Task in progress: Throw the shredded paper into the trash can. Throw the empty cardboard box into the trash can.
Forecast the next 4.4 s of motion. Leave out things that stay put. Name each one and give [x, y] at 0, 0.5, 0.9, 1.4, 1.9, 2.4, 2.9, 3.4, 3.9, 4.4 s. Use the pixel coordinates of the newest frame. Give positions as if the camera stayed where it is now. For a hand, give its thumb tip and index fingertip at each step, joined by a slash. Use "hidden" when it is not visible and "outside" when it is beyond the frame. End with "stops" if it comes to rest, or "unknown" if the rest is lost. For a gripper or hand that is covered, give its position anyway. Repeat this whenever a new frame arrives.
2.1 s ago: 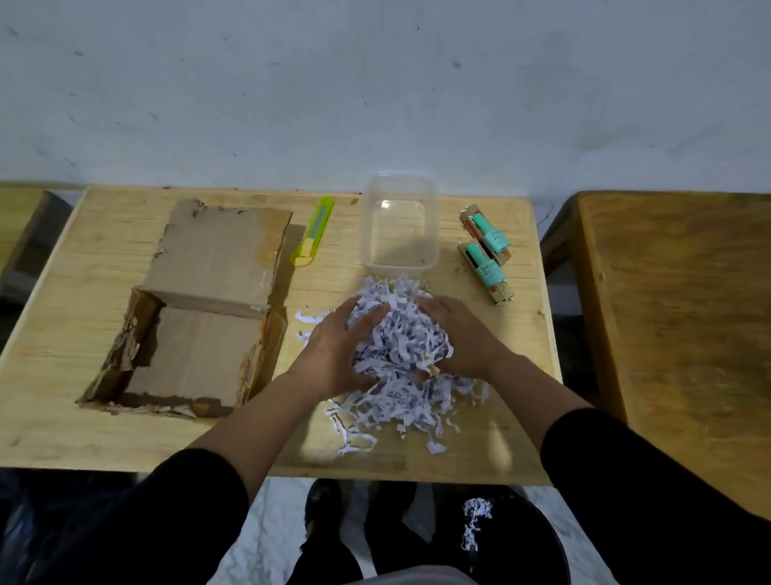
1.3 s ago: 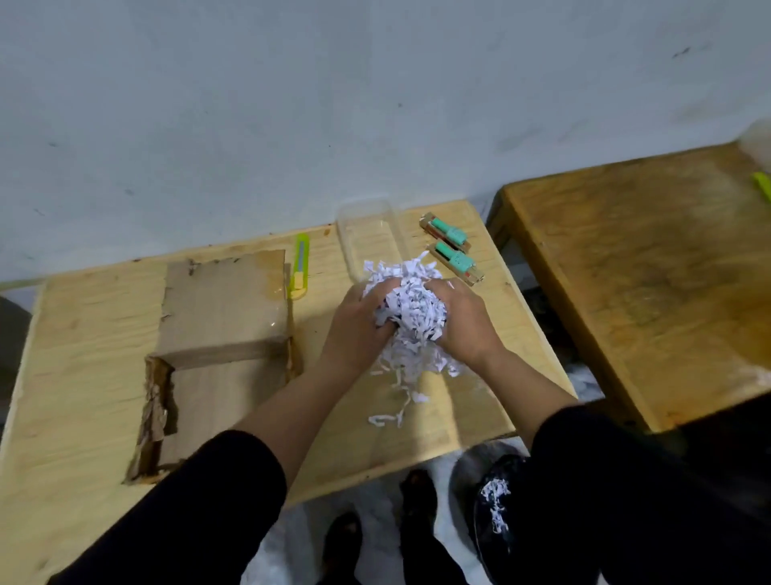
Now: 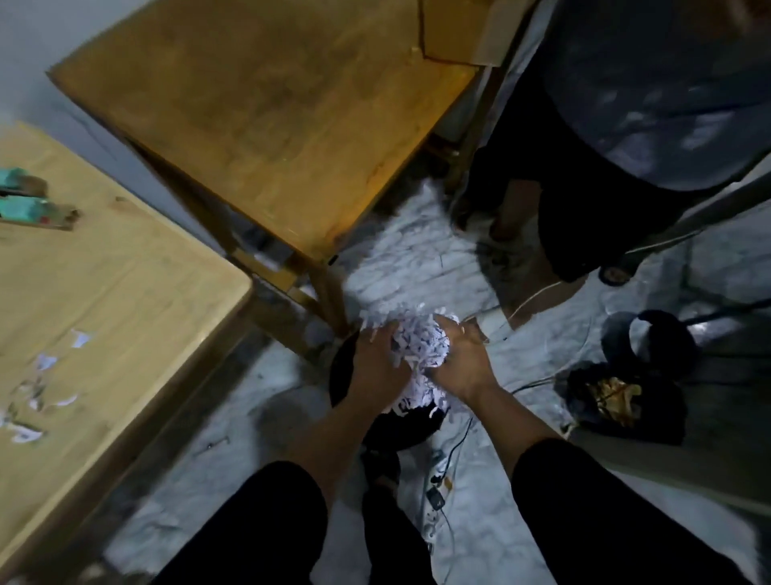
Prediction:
bunch of white shredded paper: [418, 350] [389, 391] stops
small white paper scraps: [39, 388] [39, 388] [39, 388] [39, 388] [47, 404] [79, 411] [278, 340] [360, 362] hidden hidden
left hand: [410, 358]/[397, 323] [402, 330]/[388, 309] [313, 282]/[305, 276] outside/[12, 442] outside outside [167, 380]/[160, 344] [196, 378]/[166, 341] [209, 371]/[209, 358] outside
right hand: [424, 368]/[434, 313] [423, 331]/[437, 296] [346, 249]/[360, 198] [78, 403]/[118, 320] [7, 458]/[20, 357] [61, 412]/[57, 416] [274, 344]/[265, 341] [362, 378]/[380, 328] [260, 331]/[269, 276] outside

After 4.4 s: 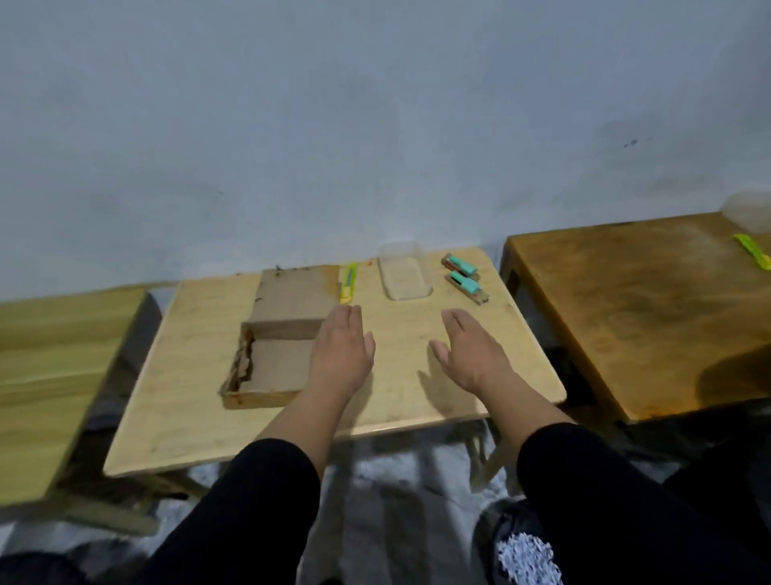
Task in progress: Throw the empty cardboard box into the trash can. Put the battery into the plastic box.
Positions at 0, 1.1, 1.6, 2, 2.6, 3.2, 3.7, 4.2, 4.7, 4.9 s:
open empty cardboard box: [287, 338] [317, 312] [505, 332] [638, 490] [671, 543] [585, 569] [585, 569] hidden hidden hidden
left hand: [370, 330]/[357, 304] [268, 354]/[256, 320] [450, 377]/[444, 322] [579, 520]/[583, 457] [646, 566]/[635, 495] [666, 478]/[659, 438] [565, 278]/[548, 249] [417, 251]/[399, 227] [408, 281]/[378, 259] [410, 278]/[378, 255]
right hand: [431, 335]/[445, 302] [307, 366]/[338, 327] [492, 413]/[547, 381] outside/[697, 577] outside [722, 510]/[764, 490] [628, 296]/[661, 259] [474, 256]/[496, 231] [456, 300]/[480, 269] [448, 289]/[473, 259]

